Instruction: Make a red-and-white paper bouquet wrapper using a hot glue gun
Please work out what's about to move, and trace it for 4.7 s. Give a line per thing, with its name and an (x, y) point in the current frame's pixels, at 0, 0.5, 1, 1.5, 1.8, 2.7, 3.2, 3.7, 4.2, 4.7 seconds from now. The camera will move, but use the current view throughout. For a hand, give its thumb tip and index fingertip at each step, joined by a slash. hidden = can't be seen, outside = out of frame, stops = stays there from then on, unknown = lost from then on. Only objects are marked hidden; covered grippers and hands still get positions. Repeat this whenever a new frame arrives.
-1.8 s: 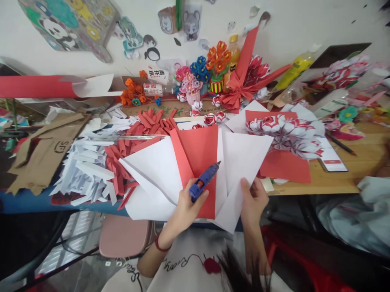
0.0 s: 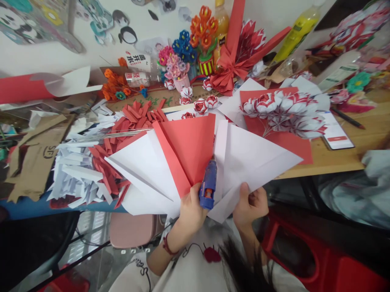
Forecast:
blue hot glue gun: (209, 184) (207, 186) (208, 192) (168, 210) (140, 195) (142, 185) (142, 191) stops
folded white paper panel: (249, 162) (251, 162) (252, 161) (242, 157) (231, 160) (229, 158) (219, 165) stops
left hand: (203, 192)/(202, 185) (200, 194)/(201, 188) (202, 200)/(203, 196) (176, 215)/(174, 215) (151, 198)/(153, 196) (152, 190)/(156, 193) (152, 193)/(156, 197) (152, 193)/(155, 193) stops
right hand: (244, 185)/(247, 183) (246, 185)/(248, 183) (247, 184)/(250, 182) (244, 171)/(247, 164) (236, 165)/(240, 158) (234, 165)/(244, 154) (205, 168)/(198, 150) (207, 163)/(197, 150) (203, 160)/(197, 144) (207, 173)/(199, 160)

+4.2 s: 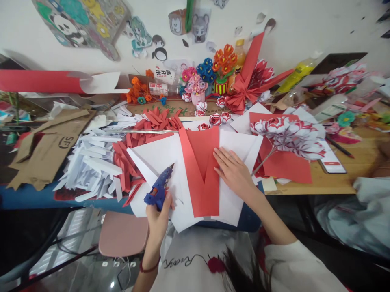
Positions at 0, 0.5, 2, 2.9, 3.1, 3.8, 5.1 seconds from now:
blue hot glue gun: (159, 189) (158, 188) (125, 214) (111, 208) (110, 208) (152, 179) (152, 189)
red-and-white folded paper wrapper: (202, 171) (202, 171) (178, 173) (168, 173) (168, 173) hidden (198, 160)
folded white paper panel: (236, 172) (236, 172) (219, 186) (201, 175) (201, 175) hidden (226, 162)
small red-and-white paper rose: (204, 127) (204, 127) (204, 127) (204, 127) (200, 109) stops
small red-and-white paper rose: (215, 119) (215, 119) (215, 119) (215, 119) (211, 110) (208, 108) (208, 108)
small red-and-white paper rose: (225, 118) (225, 118) (225, 118) (225, 118) (225, 108) (218, 109) (218, 109)
left hand: (169, 192)/(170, 193) (169, 192)/(169, 191) (143, 210)/(140, 210) (130, 201)/(125, 201) (129, 201)/(125, 202) (163, 183)/(161, 181) (162, 192)/(160, 189)
right hand: (217, 167)/(213, 152) (219, 180)/(213, 167) (229, 212)/(227, 217) (205, 126)/(202, 122) (205, 119)/(204, 113) unknown

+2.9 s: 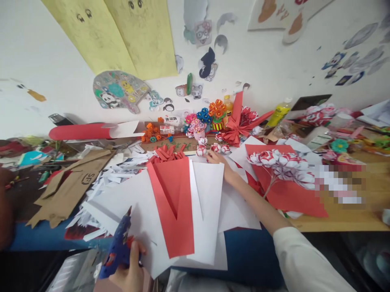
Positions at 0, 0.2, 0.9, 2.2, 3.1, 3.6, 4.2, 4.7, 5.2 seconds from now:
blue hot glue gun: (119, 246) (118, 246) (159, 213) (158, 224) (163, 220) (161, 224) (152, 226) stops
red-and-white folded paper wrapper: (174, 206) (174, 206) hidden (203, 192) (205, 197) stops
folded white paper panel: (206, 208) (206, 208) hidden (229, 194) (234, 201) stops
small red-and-white paper rose: (216, 148) (211, 145) stops
small red-and-white paper rose: (225, 149) (223, 143) (218, 143) stops
left hand: (137, 237)/(132, 239) (136, 237)/(131, 239) (169, 217)/(167, 215) (168, 227)/(166, 224) (172, 222)/(171, 221) (169, 226)/(169, 224) (162, 224)/(162, 224) (161, 224)/(165, 230) (162, 224)/(166, 235)
right hand: (207, 160)/(203, 156) (206, 153)/(205, 148) unknown

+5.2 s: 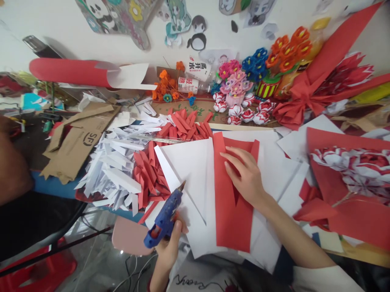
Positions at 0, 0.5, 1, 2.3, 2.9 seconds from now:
blue hot glue gun: (165, 219) (166, 219) (166, 224) (173, 228) (171, 226)
red-and-white folded paper wrapper: (235, 192) (235, 192) (235, 192) (239, 204) (234, 195)
folded white paper panel: (274, 203) (274, 203) (274, 203) (280, 219) (275, 212)
left hand: (177, 218)/(181, 228) (178, 220)/(178, 215) (180, 228)/(178, 220) (189, 234)/(184, 226) (186, 230)/(184, 227)
right hand: (228, 163)/(221, 154) (248, 165)/(248, 171) (258, 180)/(259, 198) (269, 255)/(253, 238) (276, 272)/(271, 272)

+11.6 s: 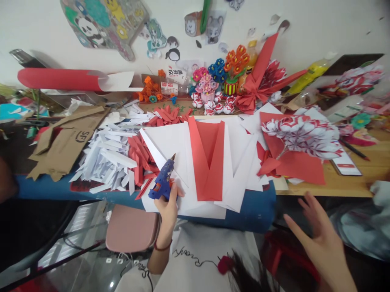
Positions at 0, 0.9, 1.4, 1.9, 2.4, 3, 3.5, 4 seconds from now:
blue hot glue gun: (163, 179) (161, 180) (163, 181) (165, 180) (166, 180) (164, 180) (159, 180) (155, 188)
red-and-white folded paper wrapper: (208, 160) (208, 160) (208, 160) (208, 160) (208, 160) (208, 160) (218, 133) (225, 111)
folded white paper panel: (237, 165) (237, 165) (237, 165) (237, 165) (237, 165) (239, 167) (270, 136) (271, 111)

